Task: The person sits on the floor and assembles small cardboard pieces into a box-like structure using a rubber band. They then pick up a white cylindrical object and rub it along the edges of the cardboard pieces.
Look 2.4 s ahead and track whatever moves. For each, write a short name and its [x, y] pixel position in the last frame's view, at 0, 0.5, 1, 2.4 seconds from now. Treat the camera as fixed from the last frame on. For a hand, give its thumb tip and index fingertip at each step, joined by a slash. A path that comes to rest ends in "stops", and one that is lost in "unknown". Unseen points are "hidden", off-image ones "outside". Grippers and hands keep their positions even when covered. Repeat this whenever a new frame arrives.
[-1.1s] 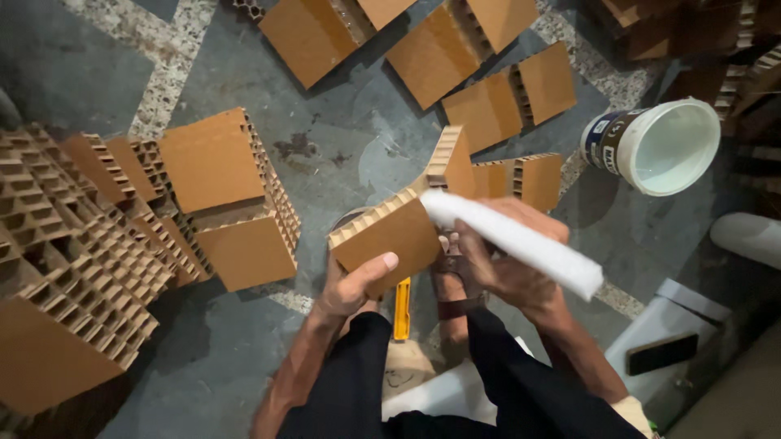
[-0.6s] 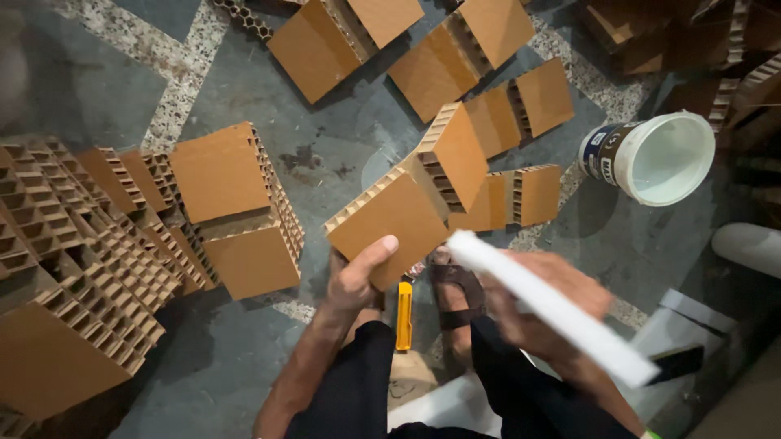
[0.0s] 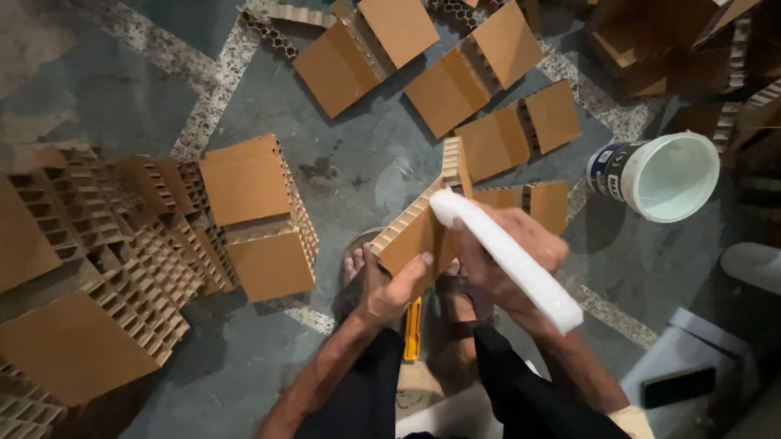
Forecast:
folded honeycomb cardboard piece: [433, 213] [416, 205] [426, 213] [395, 178]
white foam stick: [508, 257] [504, 288] [514, 255] [685, 180]
left hand: [423, 259]/[421, 238] [402, 250]/[411, 234] [412, 258]/[418, 235] [313, 279]/[219, 257]
right hand: [460, 220]/[468, 204] [460, 264]/[462, 250] [457, 228]/[466, 212] [679, 197]/[690, 193]

